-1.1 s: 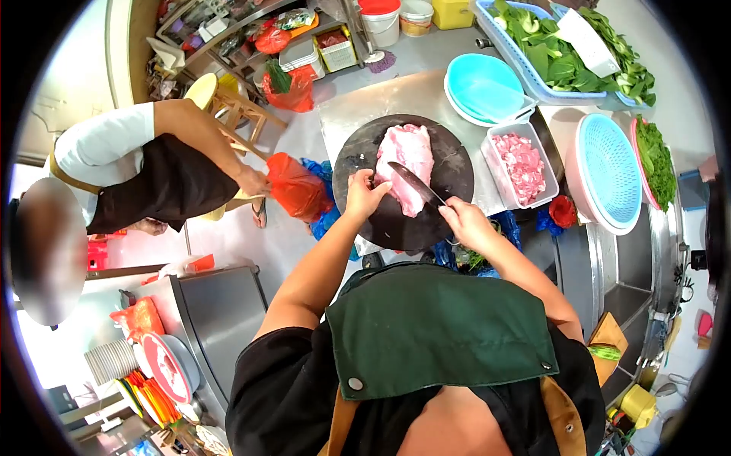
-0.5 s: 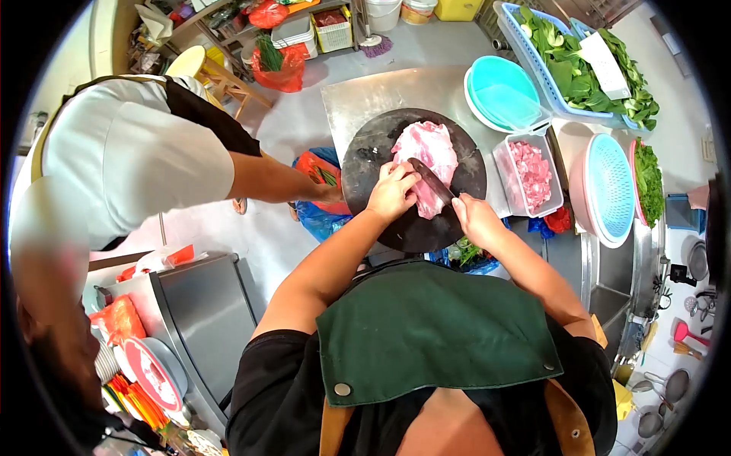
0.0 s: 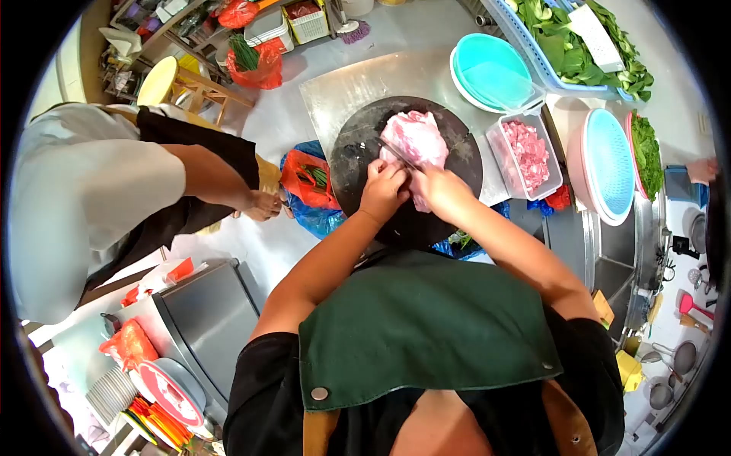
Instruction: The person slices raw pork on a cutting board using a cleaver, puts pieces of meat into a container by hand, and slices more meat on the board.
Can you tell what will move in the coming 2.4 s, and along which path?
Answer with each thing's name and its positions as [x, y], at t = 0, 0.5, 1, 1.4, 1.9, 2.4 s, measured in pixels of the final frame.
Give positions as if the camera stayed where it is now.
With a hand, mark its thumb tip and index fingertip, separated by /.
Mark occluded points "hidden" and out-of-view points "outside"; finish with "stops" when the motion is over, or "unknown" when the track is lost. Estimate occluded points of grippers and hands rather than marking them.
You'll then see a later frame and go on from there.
steel cleaver: [402, 158] [428, 180] [429, 185] [458, 215] [432, 200] [400, 165]
left hand: [403, 189]/[406, 173] [402, 187]/[410, 177] [399, 184]/[407, 174] [389, 185]/[397, 176] stops
right hand: [412, 176]/[418, 176] [451, 200]/[461, 206] [453, 211]/[462, 214] [478, 239]/[484, 239] [450, 221]/[459, 223] [414, 180]/[422, 186]

